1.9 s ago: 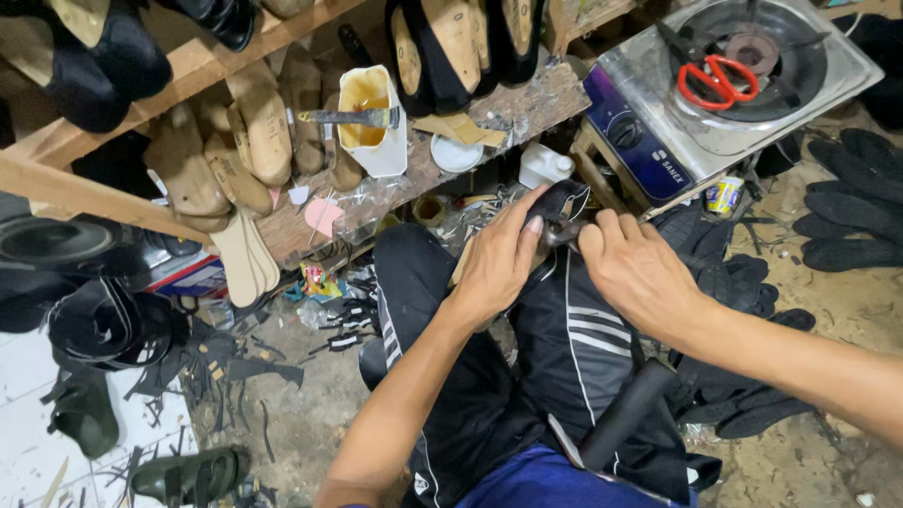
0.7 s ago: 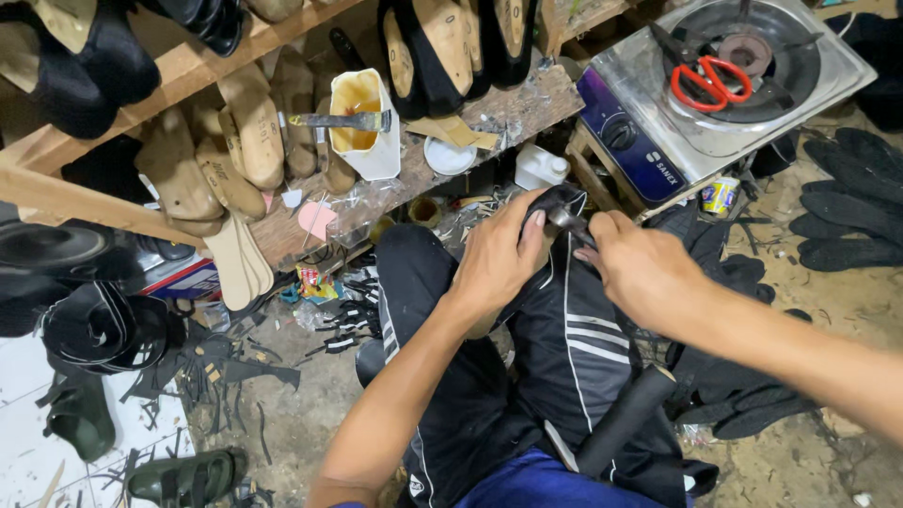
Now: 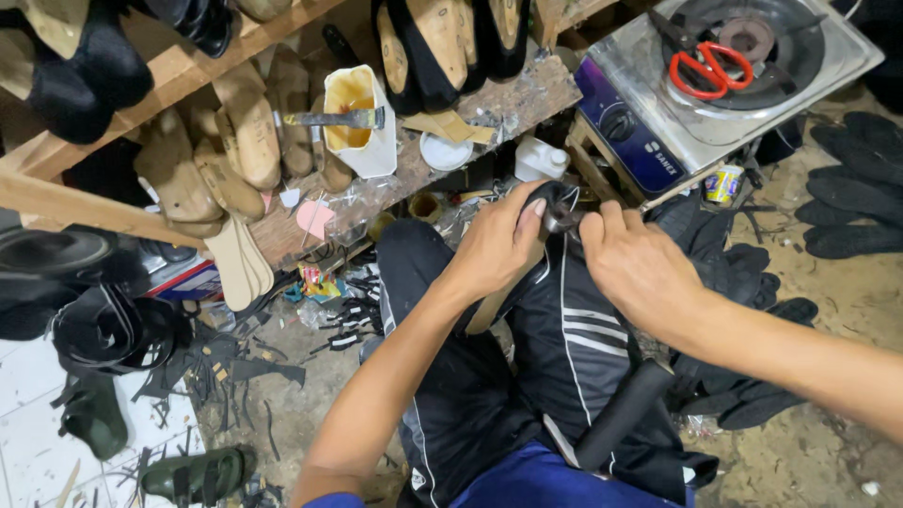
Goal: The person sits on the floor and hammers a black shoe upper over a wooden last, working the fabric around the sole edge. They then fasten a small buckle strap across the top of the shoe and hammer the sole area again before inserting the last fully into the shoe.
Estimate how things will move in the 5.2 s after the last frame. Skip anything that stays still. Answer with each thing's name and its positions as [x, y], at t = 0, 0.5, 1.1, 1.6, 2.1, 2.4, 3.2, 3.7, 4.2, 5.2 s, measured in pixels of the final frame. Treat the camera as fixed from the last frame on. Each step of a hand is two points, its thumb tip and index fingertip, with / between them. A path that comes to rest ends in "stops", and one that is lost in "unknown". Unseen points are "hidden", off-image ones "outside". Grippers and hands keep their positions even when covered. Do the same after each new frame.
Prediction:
black shoe on a wooden last: [533, 251] [529, 259] [523, 269] [506, 271] [511, 286] [519, 284] [520, 293] [524, 295] [520, 296] [497, 222]
metal lasting pincers: [574, 223] [578, 232] [589, 234] [532, 448] [528, 455] [528, 455] [528, 455] [528, 455] [528, 455] [603, 294]
black-handled cobbler's hammer: [614, 425] [614, 425] [614, 425] [614, 425] [702, 364] [744, 274] [643, 294] [576, 294] [639, 412] [649, 448]
left hand: [538, 208]/[545, 189] [541, 209]/[546, 190] [547, 209]/[550, 194] [503, 201]/[520, 178] [519, 243]/[518, 201] [531, 241]/[534, 213] [477, 212]/[533, 205] [469, 205]/[536, 204] [516, 233]/[518, 209] [504, 219]/[472, 164]
right hand: [604, 248]/[608, 235] [592, 253]/[602, 233] [585, 252]/[583, 254] [575, 442]/[562, 403] [742, 359]/[708, 318] [692, 306]/[701, 257] [573, 281]/[576, 269] [563, 314]/[564, 293] [641, 409]/[638, 390] [601, 331]/[615, 320]

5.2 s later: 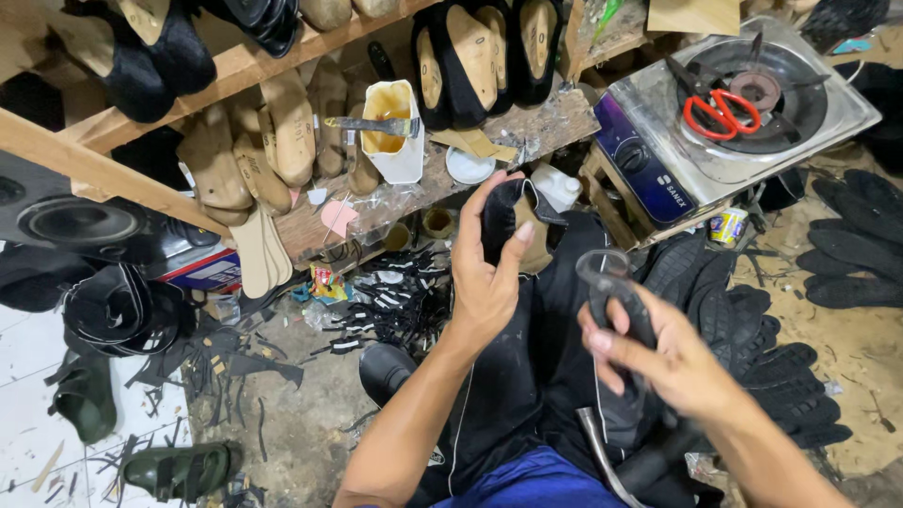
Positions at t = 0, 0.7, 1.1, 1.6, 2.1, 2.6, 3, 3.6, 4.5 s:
black shoe on a wooden last: [519, 229] [549, 245] [520, 232] [521, 243] [527, 251] [529, 254] [527, 251] [524, 258] [511, 266]
metal lasting pincers: [617, 299] [609, 264] [548, 256] [587, 260] [593, 258] [564, 276] [551, 283] [553, 296] [536, 313]
left hand: [526, 226]/[501, 173] [533, 241]/[550, 203] [506, 218]/[526, 184] [500, 218]/[493, 140] [509, 244]/[496, 161] [513, 255]/[496, 172] [506, 259]/[501, 173] [504, 269]/[508, 183] [492, 274]/[495, 212]
right hand: [609, 341]/[624, 332] [614, 306]/[602, 281] [546, 275]/[565, 253] [567, 293]/[574, 280] [571, 295]/[571, 281] [565, 314]/[581, 287] [583, 310]/[580, 293] [544, 329]/[556, 313] [518, 344]/[523, 342]

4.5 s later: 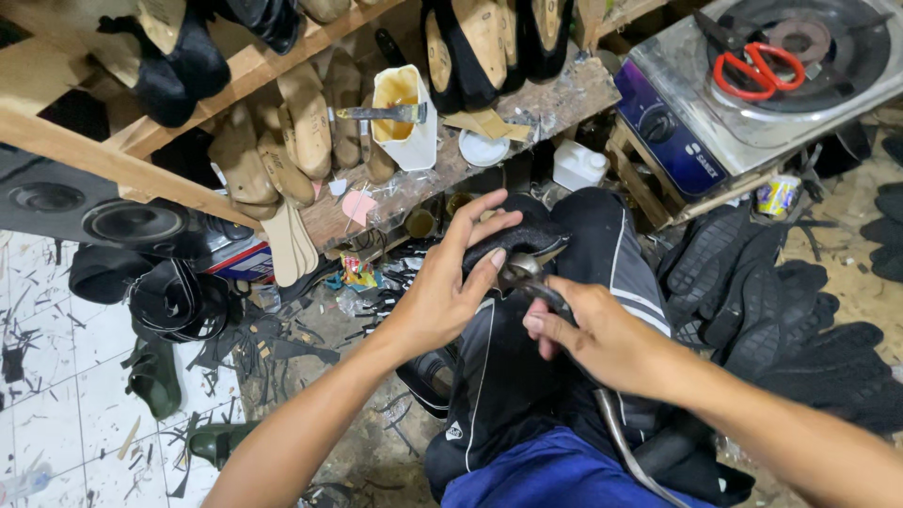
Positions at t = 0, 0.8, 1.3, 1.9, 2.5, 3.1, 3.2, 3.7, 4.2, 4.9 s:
black shoe on a wooden last: [518, 247] [507, 246] [490, 242] [551, 283] [555, 294] [558, 301] [557, 307] [558, 310] [557, 313] [543, 290]
metal lasting pincers: [545, 294] [518, 299] [513, 421] [519, 427] stops
black-handled cobbler's hammer: [669, 446] [669, 446] [669, 446] [666, 435] [653, 282] [727, 326] [596, 270] [650, 248] [570, 251] [711, 254]
left hand: [499, 256]/[501, 193] [487, 266]/[488, 221] [467, 264]/[474, 224] [537, 179]/[582, 213] [528, 191]/[578, 224] [528, 197]/[578, 232] [537, 199]/[573, 229] [533, 201]/[579, 237] [539, 205]/[578, 235] [547, 273]/[538, 237]
right hand: [532, 325]/[538, 324] [513, 321]/[522, 318] [530, 435]/[520, 397] [704, 457]/[676, 419] [632, 303]/[643, 275] [653, 307]/[662, 285] [615, 289]/[626, 276] [630, 275]/[644, 289] [594, 258]/[609, 228] [702, 281]/[704, 296]

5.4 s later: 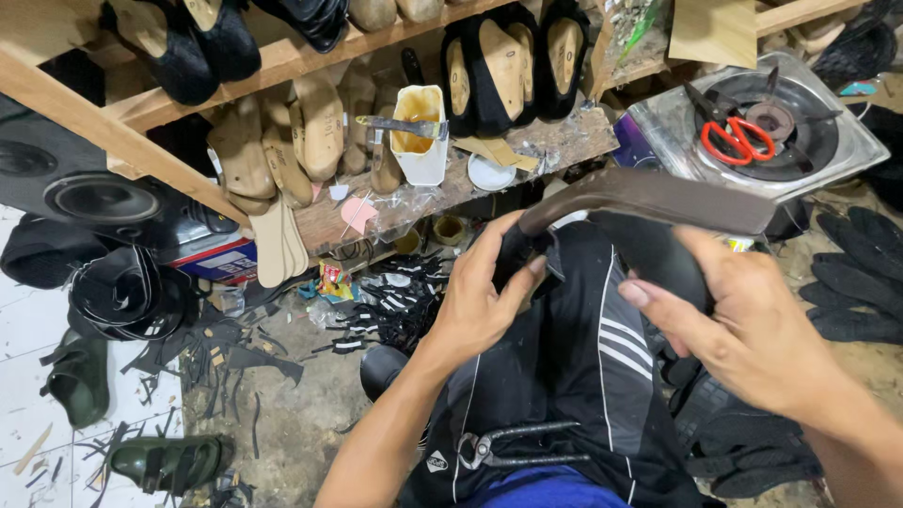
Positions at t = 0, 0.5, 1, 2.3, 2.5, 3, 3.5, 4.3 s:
black shoe on a wooden last: [525, 265] [510, 262] [497, 254] [536, 275] [535, 275] [567, 308] [556, 313] [556, 313]
black-handled cobbler's hammer: [663, 254] [636, 228] [609, 257] [674, 435] stops
left hand: [539, 263]/[529, 214] [510, 252]/[497, 210] [487, 232]/[474, 196] [527, 322]/[519, 257] [521, 299]/[526, 267] [563, 344]/[545, 255] [565, 304]/[568, 234] [570, 309]/[566, 237]
right hand: [640, 287]/[645, 266] [624, 260]/[612, 272] [579, 288]/[572, 300] [538, 425]/[579, 353] [540, 427]/[544, 435] [561, 316]/[574, 239] [556, 290]/[568, 243] [553, 290]/[569, 243]

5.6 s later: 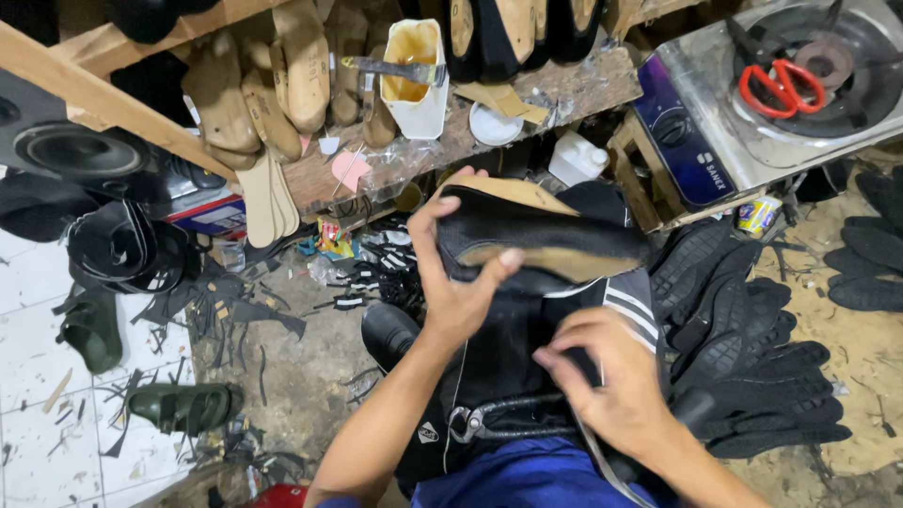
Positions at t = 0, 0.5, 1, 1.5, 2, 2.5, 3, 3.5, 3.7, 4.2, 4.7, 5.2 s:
black shoe on a wooden last: [539, 233] [550, 236] [550, 231] [550, 231] [550, 231] [552, 225] [567, 218] [572, 215] [575, 211] [567, 213] [568, 218] [564, 225]
metal lasting pincers: [508, 419] [499, 398] [580, 299] [614, 269] [557, 294] [550, 282] [578, 256] [588, 248] [591, 242] [594, 243] [615, 255] [517, 438]
left hand: [524, 258]/[463, 209] [500, 261]/[496, 228] [515, 248]/[518, 219] [511, 270]/[526, 225] [511, 275]/[530, 231] [526, 262]/[527, 213] [539, 244]/[551, 197] [550, 241]/[563, 189] [559, 225]/[569, 179] [570, 223]/[578, 183] [579, 223]/[590, 187] [592, 217]/[587, 191]
right hand: [537, 363]/[555, 340] [495, 409]/[510, 391] [565, 312]/[561, 303] [590, 283]/[595, 279] [545, 315]/[552, 303] [545, 297]/[562, 289] [594, 294]/[594, 276] [607, 282]/[608, 259] [619, 277]/[619, 256] [629, 280]/[623, 257] [609, 281]/[610, 266] [543, 456]/[529, 421]

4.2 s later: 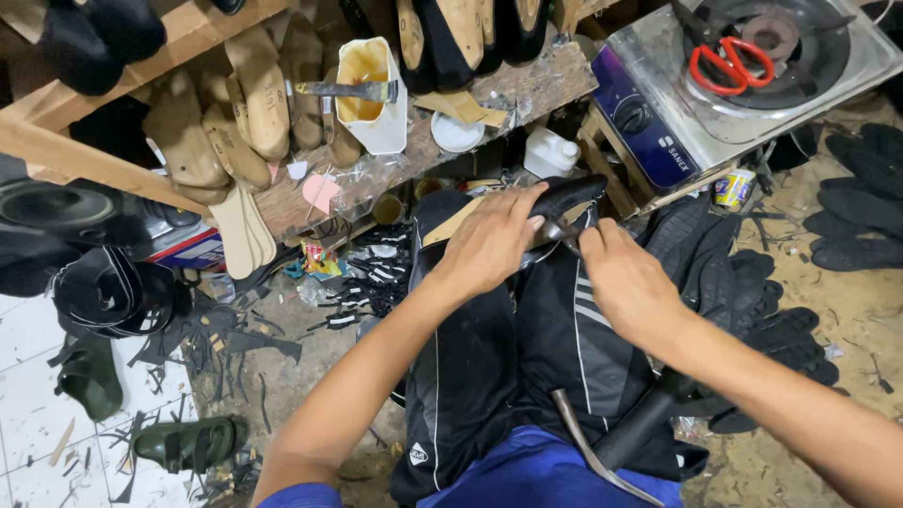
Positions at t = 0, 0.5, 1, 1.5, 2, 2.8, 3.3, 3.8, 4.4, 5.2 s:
black shoe on a wooden last: [536, 212] [538, 216] [536, 223] [539, 222] [532, 226] [528, 215] [521, 214] [524, 217] [512, 230] [517, 219]
metal lasting pincers: [569, 237] [590, 247] [512, 440] [521, 429] [521, 429] [521, 429] [521, 429] [521, 429] [521, 429] [505, 414]
black-handled cobbler's hammer: [632, 429] [632, 429] [632, 429] [651, 459] [774, 333] [586, 259] [563, 259] [565, 272] [633, 388] [666, 416]
left hand: [540, 221]/[544, 181] [548, 221]/[555, 184] [562, 213]/[555, 187] [546, 254]/[545, 191] [530, 238]/[534, 191] [512, 238]/[485, 203] [479, 237]/[461, 199] [485, 239]/[466, 199] [474, 257]/[453, 212] [497, 235]/[492, 203]
right hand: [607, 270]/[597, 248] [587, 273]/[586, 258] [537, 455]/[522, 421] [684, 464]/[638, 427] [735, 285]/[738, 273] [559, 268]/[565, 236] [546, 276]/[555, 259] [537, 279]/[541, 268] [633, 388]/[625, 366] [512, 417]/[514, 393]

